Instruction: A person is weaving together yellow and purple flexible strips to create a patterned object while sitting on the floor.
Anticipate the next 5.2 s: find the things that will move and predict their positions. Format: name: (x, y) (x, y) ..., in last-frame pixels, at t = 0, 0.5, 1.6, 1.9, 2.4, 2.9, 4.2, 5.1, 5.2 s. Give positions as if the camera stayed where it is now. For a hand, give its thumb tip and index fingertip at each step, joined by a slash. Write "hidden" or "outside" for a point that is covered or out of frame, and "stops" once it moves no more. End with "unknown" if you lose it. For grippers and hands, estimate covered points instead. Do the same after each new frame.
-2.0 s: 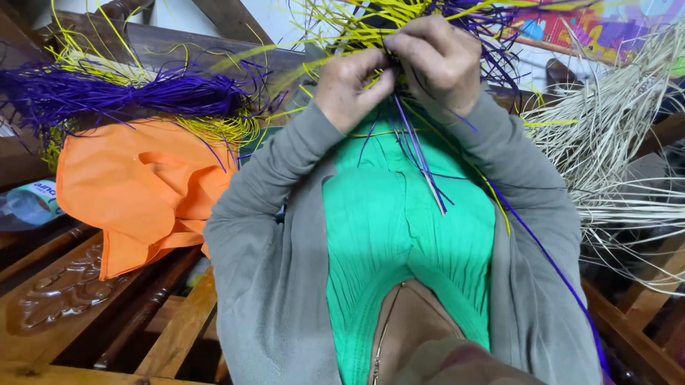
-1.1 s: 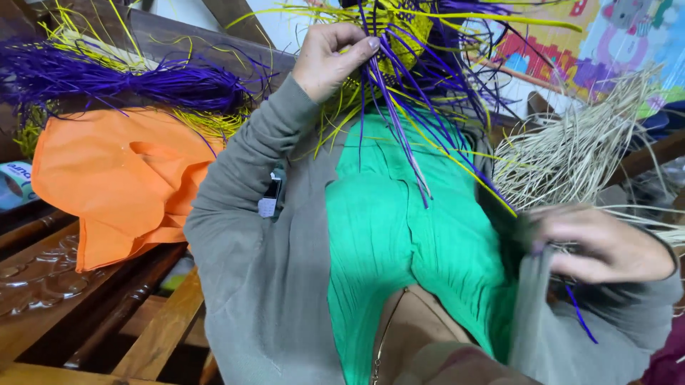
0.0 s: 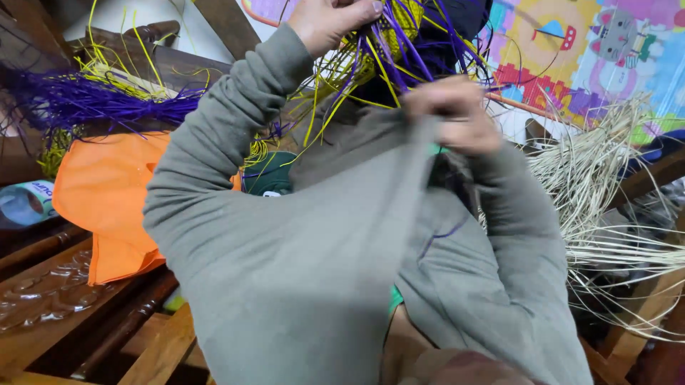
yellow and purple woven piece: (383, 30) (416, 44) (416, 52) (418, 54) (417, 49) (416, 53) (400, 44) (401, 36) (400, 36)
left hand: (372, 10)/(378, 3) (394, 56)/(388, 54) (397, 79)/(389, 78) (387, 77)/(374, 76) (393, 91)/(389, 83) (386, 77)/(379, 75) (360, 70)/(360, 66) (375, 75)/(374, 74) (375, 74)/(374, 76)
right hand: (424, 136)/(423, 128) (446, 168)/(449, 149) (404, 94)/(406, 87) (389, 111)/(388, 109) (400, 84)/(391, 71) (418, 93)/(425, 89) (397, 72)/(406, 50) (387, 65)/(391, 49) (390, 67)/(396, 57)

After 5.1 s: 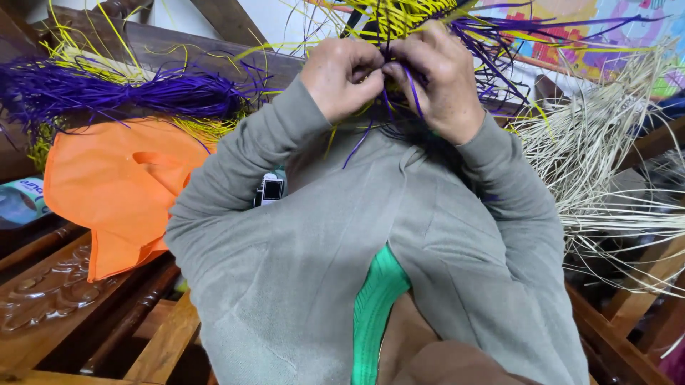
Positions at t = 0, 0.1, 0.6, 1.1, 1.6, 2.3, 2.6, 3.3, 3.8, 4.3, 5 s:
yellow and purple woven piece: (401, 34) (401, 34) (403, 37) (409, 42) (413, 45) (418, 51) (418, 51) (417, 49) (428, 58) (411, 54) (412, 49)
left hand: (374, 77)/(374, 76) (375, 77)/(374, 78) (383, 86)/(378, 86) (384, 78)/(387, 80) (395, 77)/(387, 80) (388, 74)/(385, 75) (391, 79)/(387, 72) (393, 86)/(402, 68) (393, 82)/(389, 87) (365, 77)/(365, 69) (379, 80)/(374, 82)
right hand: (386, 67)/(390, 50) (390, 69)/(396, 58) (398, 66)/(394, 57) (404, 84)/(401, 72) (412, 49)/(411, 42) (409, 95)/(421, 74) (410, 98)/(413, 82) (400, 82)/(400, 67) (373, 135)/(368, 124) (396, 98)/(413, 82) (424, 80)/(425, 64)

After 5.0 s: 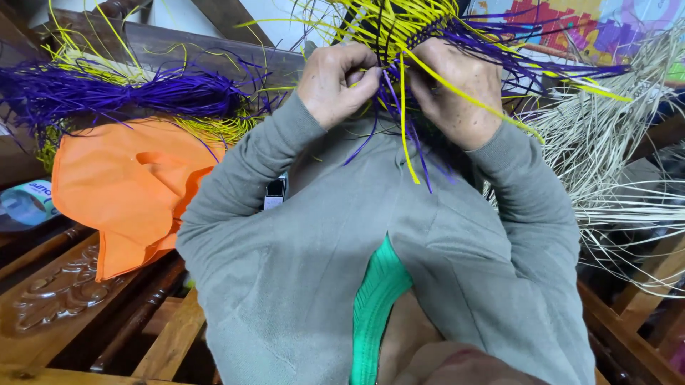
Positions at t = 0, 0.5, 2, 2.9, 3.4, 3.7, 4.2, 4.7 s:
yellow and purple woven piece: (405, 41) (407, 36) (404, 26) (408, 35) (409, 37) (421, 48) (430, 36) (425, 34)
left hand: (372, 74)/(367, 76) (377, 72)/(375, 79) (386, 73)/(387, 67) (389, 75)/(386, 55) (384, 74)/(381, 60) (382, 66)/(381, 79) (394, 78)/(384, 80) (374, 75)/(385, 62)
right hand: (418, 73)/(418, 56) (396, 72)/(392, 56) (402, 47)/(408, 48) (410, 73)/(396, 45) (423, 72)/(429, 58) (389, 121)/(370, 107) (379, 128)/(365, 110) (420, 90)/(416, 75)

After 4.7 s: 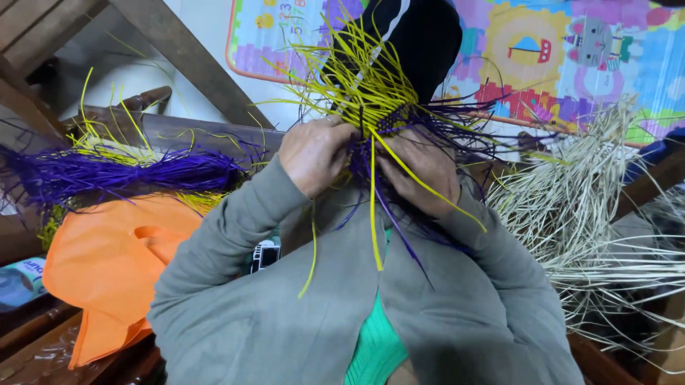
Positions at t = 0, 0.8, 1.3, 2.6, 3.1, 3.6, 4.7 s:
left hand: (342, 150)/(351, 138) (359, 143)/(360, 142) (351, 144)/(359, 143) (361, 135)/(359, 139) (359, 136)/(358, 126) (359, 127)/(351, 126) (370, 138)/(366, 133)
right hand: (381, 161)/(375, 150) (365, 139)/(363, 131) (373, 157)/(365, 151) (371, 148)/(374, 139) (413, 360)/(381, 333) (392, 335)/(388, 320) (379, 135)/(370, 121)

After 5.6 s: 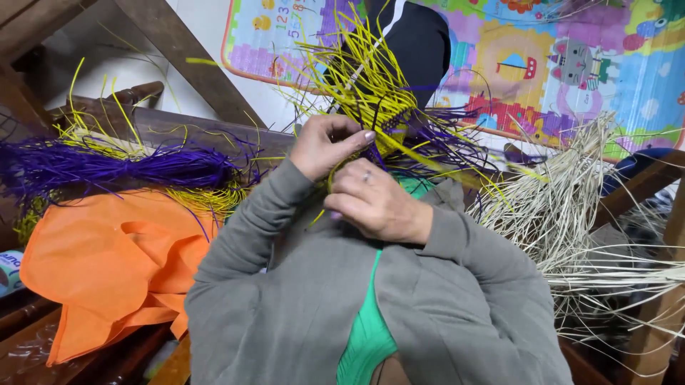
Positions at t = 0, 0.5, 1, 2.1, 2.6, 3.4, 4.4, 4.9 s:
yellow and purple woven piece: (385, 120) (374, 121) (371, 118) (375, 116) (370, 113) (371, 115) (373, 118) (374, 120)
left hand: (365, 138)/(361, 139) (340, 138)/(341, 138) (341, 130)/(344, 131) (347, 133)/(352, 128) (356, 140)/(356, 137) (353, 139)/(357, 135) (357, 138)/(358, 137) (359, 139)/(361, 138)
right hand: (330, 214)/(324, 200) (337, 211)/(324, 178) (373, 152)/(374, 136) (370, 147)/(378, 135) (364, 131)/(362, 123) (366, 149)/(358, 146) (369, 148)/(363, 145) (389, 128)/(383, 119)

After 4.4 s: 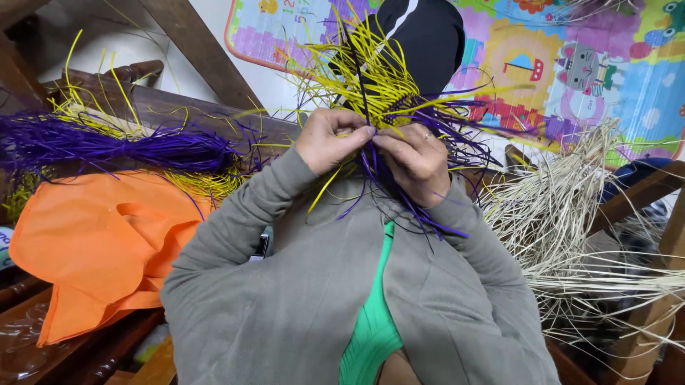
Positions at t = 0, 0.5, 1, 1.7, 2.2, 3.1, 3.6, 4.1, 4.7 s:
left hand: (367, 133)/(368, 133) (370, 134)/(372, 133) (376, 137)/(370, 131) (378, 139)/(376, 127) (380, 141)/(380, 134) (379, 138)/(379, 138) (364, 133)/(364, 130) (225, 91)/(223, 88) (359, 121)/(355, 112)
right hand: (380, 144)/(374, 141) (402, 124)/(397, 115) (375, 164)/(381, 167) (386, 135)/(380, 120) (387, 141)/(380, 126) (352, 200)/(342, 193) (382, 135)/(375, 127) (390, 130)/(378, 128) (374, 144)/(378, 107)

